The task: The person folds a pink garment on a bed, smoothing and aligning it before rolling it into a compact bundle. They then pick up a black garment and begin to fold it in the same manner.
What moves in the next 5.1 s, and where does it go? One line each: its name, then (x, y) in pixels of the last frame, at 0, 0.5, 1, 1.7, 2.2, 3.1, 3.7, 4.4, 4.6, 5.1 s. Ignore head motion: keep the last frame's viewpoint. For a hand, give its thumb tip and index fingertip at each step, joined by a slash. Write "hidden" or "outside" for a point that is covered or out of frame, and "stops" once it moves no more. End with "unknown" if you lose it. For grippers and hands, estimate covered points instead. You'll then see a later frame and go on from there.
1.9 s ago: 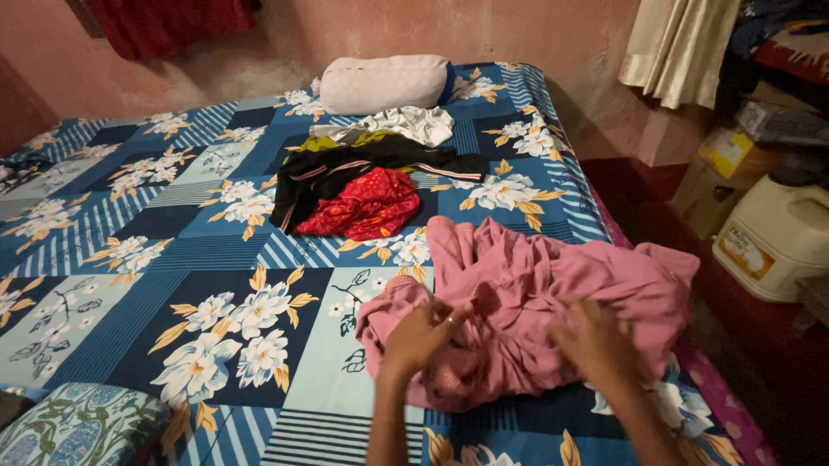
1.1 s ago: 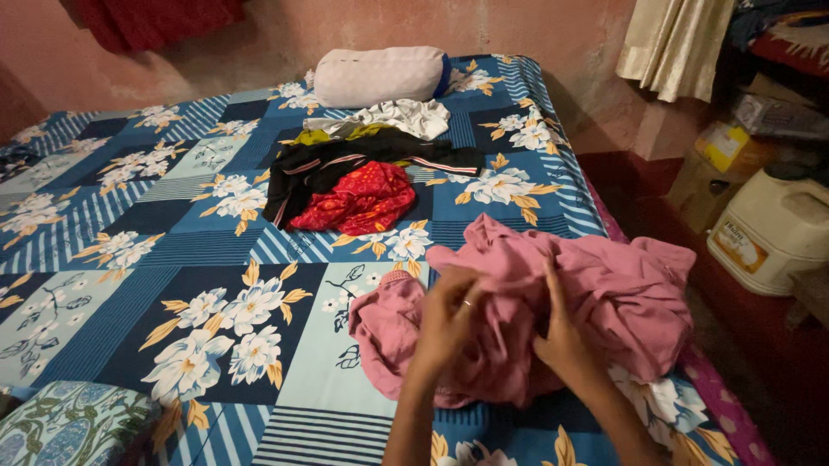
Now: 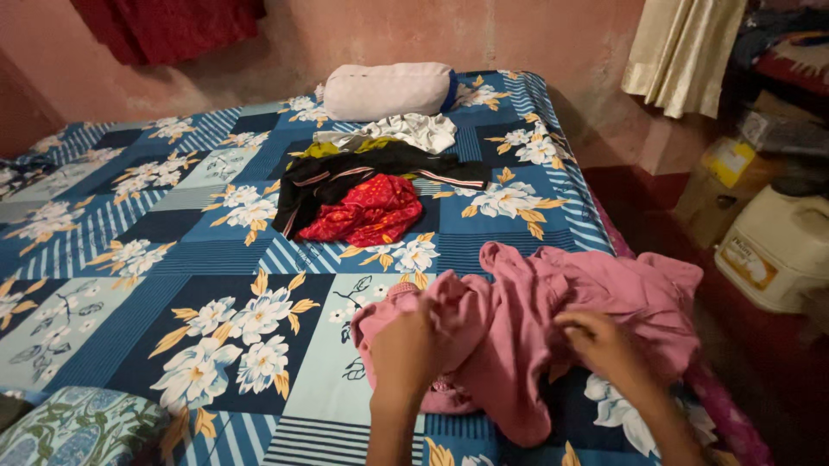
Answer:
pink long-sleeved garment: (525, 324) (532, 315) (522, 330) (526, 339) (533, 363) (534, 335) (523, 332) (538, 312) (534, 313) (511, 327)
left hand: (444, 309)/(430, 311) (522, 331)/(517, 318) (366, 301)/(375, 293) (525, 425)/(539, 410) (429, 349)/(418, 315) (394, 340)/(387, 314) (404, 348)/(389, 299) (428, 340)/(421, 320) (430, 340)/(427, 322) (609, 281)/(571, 266)
right hand: (566, 329)/(559, 316) (572, 331)/(576, 321) (646, 284)/(653, 273) (551, 329)/(554, 291) (668, 315)/(667, 299) (554, 368)/(552, 351) (596, 354)/(626, 294) (660, 254)/(714, 212) (625, 293)/(629, 257) (637, 359)/(644, 300)

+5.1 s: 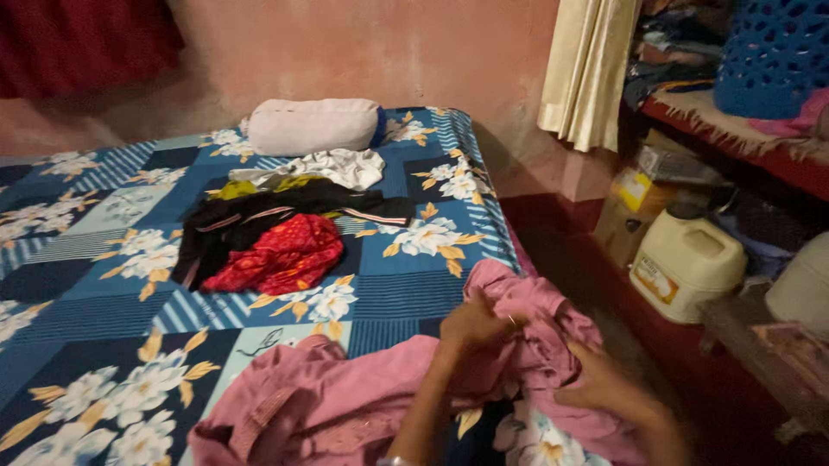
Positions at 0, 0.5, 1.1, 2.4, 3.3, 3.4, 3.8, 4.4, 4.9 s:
pink long-sleeved garment: (434, 375) (452, 339) (445, 385) (414, 411) (400, 362) (389, 351) (396, 333) (392, 349) (396, 350)
left hand: (521, 321)/(487, 306) (570, 303)/(564, 259) (368, 439)/(368, 354) (319, 402)/(305, 389) (245, 277)/(230, 275) (227, 271)/(207, 263) (278, 294)/(264, 279) outside/(232, 404) (176, 459)/(194, 407)
right hand: (557, 396)/(559, 334) (619, 308)/(660, 274) (498, 397)/(485, 341) (488, 368)/(478, 350) (430, 301)/(433, 302) (418, 289)/(422, 281) (371, 311)/(382, 262) (356, 457)/(345, 379) (405, 379)/(408, 358)

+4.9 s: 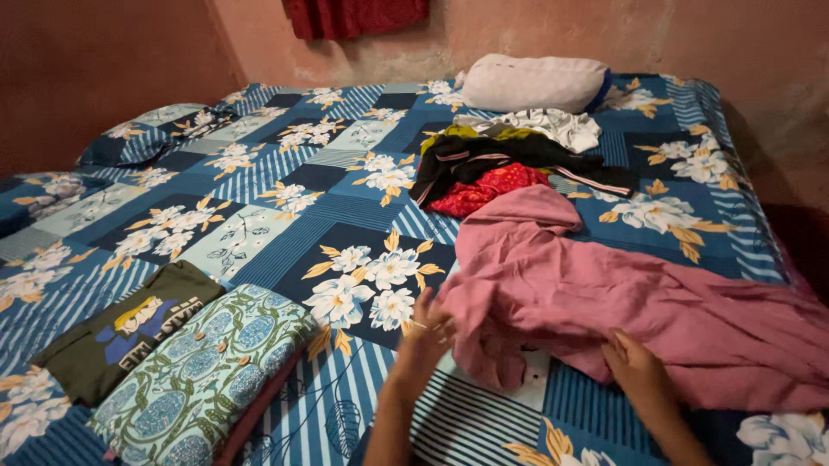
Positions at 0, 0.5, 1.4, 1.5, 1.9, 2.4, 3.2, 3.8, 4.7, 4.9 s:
pink long-sleeved garment: (622, 311) (604, 310) (574, 316) (568, 311) (533, 303) (466, 280) (464, 287) (490, 297) (523, 310) (534, 304)
left hand: (444, 321)/(445, 293) (373, 358)/(372, 332) (470, 387)/(458, 328) (489, 383)/(462, 321) (409, 336)/(391, 337) (323, 284)/(308, 287) (350, 286)/(335, 295) (373, 320)/(367, 302) (650, 336)/(647, 320) (653, 295)/(655, 275)
right hand: (605, 344)/(611, 327) (584, 372)/(586, 351) (471, 271)/(479, 261) (458, 267)/(479, 247) (463, 229)/(472, 231) (407, 210)/(408, 202) (420, 255)/(422, 247) (503, 251)/(507, 246) (742, 351)/(748, 323) (745, 364)/(749, 339)

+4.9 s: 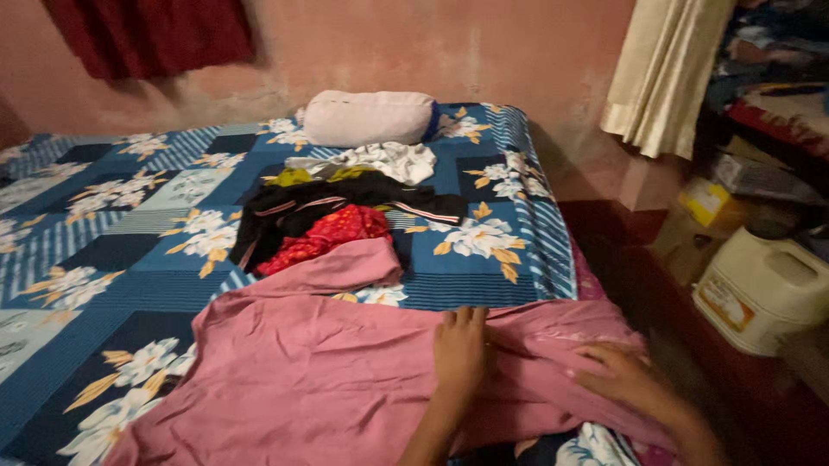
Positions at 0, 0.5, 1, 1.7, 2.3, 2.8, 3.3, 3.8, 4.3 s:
pink long-sleeved garment: (382, 369) (392, 356) (402, 346) (420, 338) (428, 332) (419, 327) (410, 333) (404, 338) (399, 337)
left hand: (487, 333)/(485, 313) (475, 355)/(473, 336) (461, 298)/(460, 297) (453, 266)/(461, 261) (456, 266)/(459, 266) (475, 274)/(461, 258) (540, 382)/(538, 358) (538, 377)/(530, 364) (532, 384)/(526, 366)
right hand: (577, 377)/(577, 350) (574, 381)/(571, 374) (580, 309)/(575, 306) (577, 317)/(568, 309) (621, 283)/(622, 276) (556, 270)/(566, 245) (585, 366)/(588, 343) (585, 406)/(600, 407) (670, 400)/(668, 390)

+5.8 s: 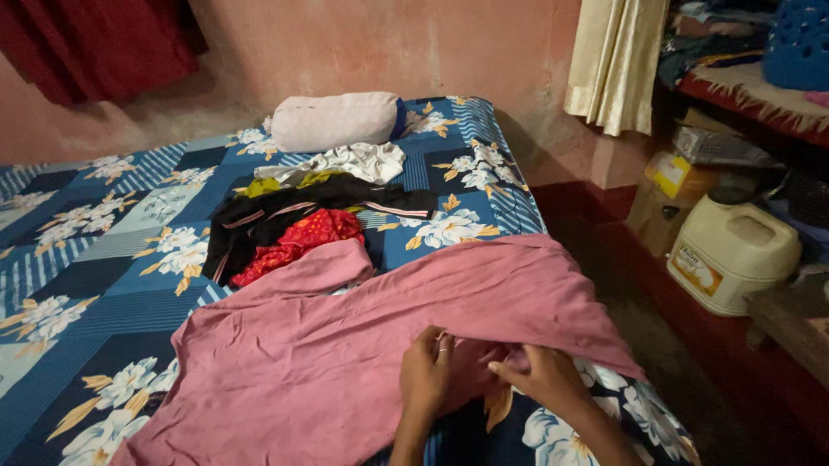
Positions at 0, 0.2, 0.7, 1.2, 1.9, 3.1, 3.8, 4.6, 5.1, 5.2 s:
pink long-sleeved garment: (376, 343) (378, 348) (380, 341) (380, 342) (372, 353) (370, 348) (392, 356) (400, 360) stops
left hand: (451, 335)/(446, 331) (456, 349)/(450, 347) (480, 381)/(460, 375) (452, 377)/(445, 359) (476, 414)/(475, 415) (460, 409)/(471, 401) outside/(514, 437) (564, 458)/(561, 439) outside/(574, 460) outside/(573, 458)
right hand: (504, 366)/(520, 334) (505, 358)/(528, 336) (523, 374)/(531, 338) (517, 370)/(518, 356) (593, 358)/(593, 351) (650, 358)/(650, 353) (638, 437)/(632, 394) (648, 428)/(630, 405) (713, 423)/(710, 408) (706, 431)/(699, 414)

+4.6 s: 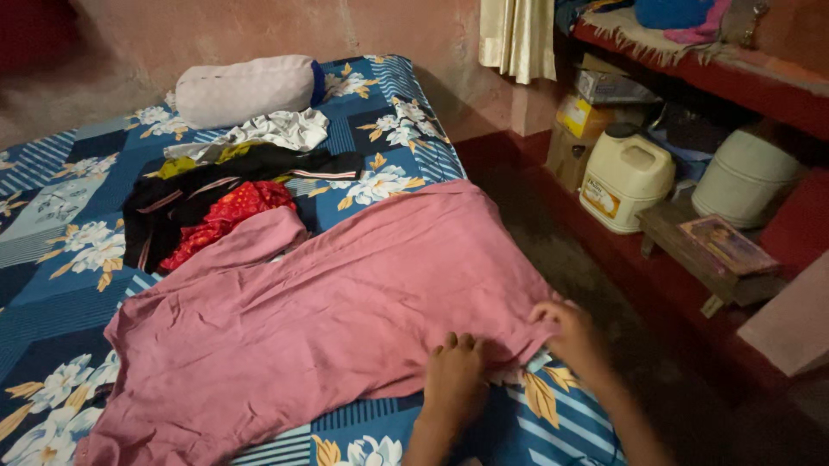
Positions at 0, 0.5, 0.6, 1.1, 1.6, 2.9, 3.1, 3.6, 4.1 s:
pink long-sleeved garment: (334, 311) (334, 310) (332, 315) (337, 308) (328, 325) (230, 384) (241, 376) (270, 341) (266, 329)
left hand: (485, 365)/(482, 351) (497, 380)/(493, 365) (493, 384)/(492, 363) (397, 384)/(392, 364) (318, 427)/(308, 408) outside outside outside outside
right hand: (554, 330)/(539, 314) (603, 317)/(601, 306) (598, 324)/(593, 312) (485, 365)/(471, 343) (416, 399)/(394, 378) outside outside (200, 355)/(194, 357) (210, 360)/(185, 338)

